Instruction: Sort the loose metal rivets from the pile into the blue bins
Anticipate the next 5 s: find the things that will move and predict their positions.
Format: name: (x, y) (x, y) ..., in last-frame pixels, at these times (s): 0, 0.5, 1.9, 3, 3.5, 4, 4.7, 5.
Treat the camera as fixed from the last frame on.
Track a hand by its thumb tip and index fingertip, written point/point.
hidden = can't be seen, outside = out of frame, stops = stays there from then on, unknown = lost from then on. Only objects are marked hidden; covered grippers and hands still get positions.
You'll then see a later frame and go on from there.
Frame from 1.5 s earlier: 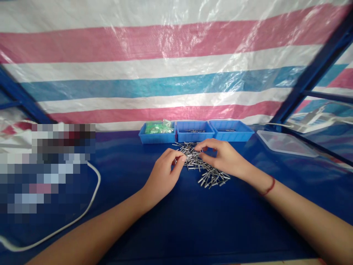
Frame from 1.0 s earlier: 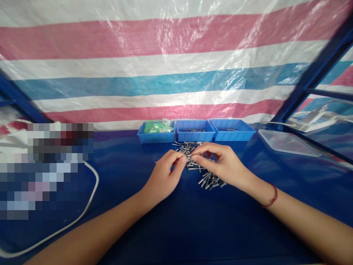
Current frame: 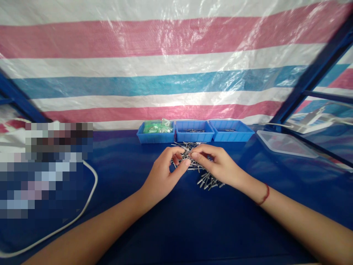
left hand: (186, 161)/(185, 154) (196, 177)/(197, 178) (187, 165)/(187, 169) (185, 161)/(187, 161) (187, 163)/(186, 163) (194, 176)/(195, 172) (181, 158)/(184, 160) (183, 158)/(185, 161)
right hand: (193, 154)/(190, 159) (232, 124)/(229, 126) (199, 147)/(197, 152) (194, 157)/(191, 158) (190, 165)/(187, 168) (221, 129)/(222, 131) (194, 160)/(191, 157) (192, 157)/(191, 157)

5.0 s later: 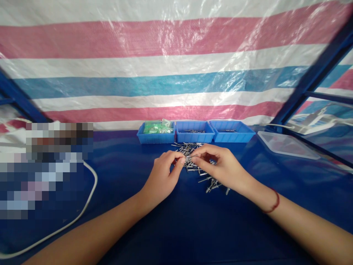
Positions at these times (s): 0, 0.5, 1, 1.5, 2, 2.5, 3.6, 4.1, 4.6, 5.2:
silver metal rivet: (188, 157) (188, 158) (186, 158) (186, 162) (214, 129) (224, 140) hidden hidden hidden hidden
silver metal rivet: hidden hidden hidden hidden hidden hidden (189, 157) (189, 158) (186, 159) (222, 132)
left hand: (183, 159)/(185, 162) (187, 164)/(188, 162) (186, 162)/(187, 162) (188, 164)/(184, 165) (186, 164)/(188, 163) (192, 176)/(196, 172) (185, 160)/(188, 162) (188, 163)/(189, 164) (185, 162)/(184, 162) (196, 175)/(198, 173)
right hand: (192, 158)/(191, 158) (193, 160)/(189, 162) (195, 160)/(193, 163) (189, 167)/(186, 170) (211, 135)/(211, 140) (221, 131)/(218, 132) (192, 158)/(192, 158) (194, 158)/(192, 160) (192, 164)/(188, 166) (222, 130)/(225, 133)

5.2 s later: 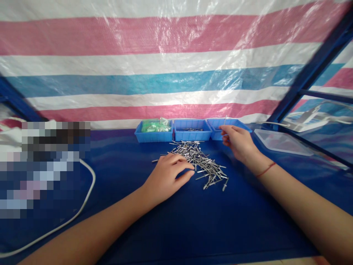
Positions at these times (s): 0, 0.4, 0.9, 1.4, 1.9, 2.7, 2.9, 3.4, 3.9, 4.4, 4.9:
silver metal rivet: hidden hidden hidden (191, 147) (188, 150) (186, 150) (186, 150) (188, 149) (217, 119) hidden hidden
pile of metal rivets: (199, 162) (199, 161) (191, 154) (192, 159) stops
left hand: (193, 172)/(195, 171) (209, 190)/(212, 177) (210, 173)/(211, 172) (189, 152)/(190, 147) (191, 158)/(188, 150) (183, 151)/(183, 150) (183, 151)/(182, 150) (184, 151)/(184, 150) (186, 154)/(188, 148) (190, 169)/(188, 170) (185, 158)/(186, 161)
right hand: (219, 127)/(221, 131) (225, 124)/(222, 127) (212, 132)/(208, 137) (197, 149)/(194, 151) (191, 153)/(188, 151) (187, 152)/(186, 159) (187, 153)/(187, 158) (191, 151)/(191, 152) (224, 121)/(224, 120) (221, 126)/(219, 126) (191, 159)/(185, 158)

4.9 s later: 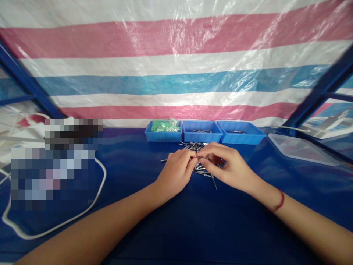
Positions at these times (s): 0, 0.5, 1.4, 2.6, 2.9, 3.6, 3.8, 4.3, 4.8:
silver metal rivet: hidden hidden hidden hidden hidden (200, 153) (200, 153) (200, 153) (209, 134)
left hand: (196, 159)/(197, 162) (196, 157)/(197, 161) (197, 156)/(197, 156) (197, 169)/(194, 170) (199, 165)/(195, 166) (194, 155)/(196, 160) (196, 156)/(198, 158) (196, 156)/(196, 156) (197, 157)/(195, 148)
right hand: (203, 161)/(196, 159) (200, 157)/(199, 157) (204, 152)/(204, 153) (224, 134)/(222, 136) unknown

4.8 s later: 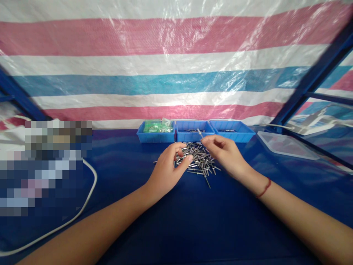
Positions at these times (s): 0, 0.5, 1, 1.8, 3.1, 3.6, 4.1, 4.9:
silver metal rivet: hidden hidden hidden hidden (189, 153) (197, 141) (229, 123) hidden
left hand: (189, 157)/(187, 148) (174, 155)/(179, 154) (179, 159)/(179, 160) (180, 156)/(180, 158) (184, 154)/(187, 152) (181, 150)/(183, 145) (165, 163)/(165, 163) (175, 155)/(179, 154)
right hand: (203, 141)/(203, 144) (225, 125)/(225, 130) (202, 142)/(200, 148) (192, 156)/(191, 159) (194, 156)/(192, 157) (205, 141)/(204, 145) (229, 125)/(227, 123) (205, 144)/(202, 146)

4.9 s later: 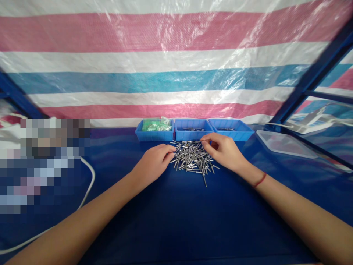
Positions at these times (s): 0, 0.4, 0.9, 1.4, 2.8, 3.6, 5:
left hand: (173, 153)/(177, 152) (181, 151)/(184, 150) (184, 153)/(187, 153) (185, 156)/(186, 153) (173, 158)/(174, 162) (178, 158)/(179, 160) (183, 159)/(181, 156)
right hand: (203, 143)/(200, 144) (189, 155)/(187, 152) (190, 155)/(189, 154) (192, 156)/(189, 154) (203, 141)/(201, 139) (192, 159)/(188, 161) (195, 148)/(195, 153)

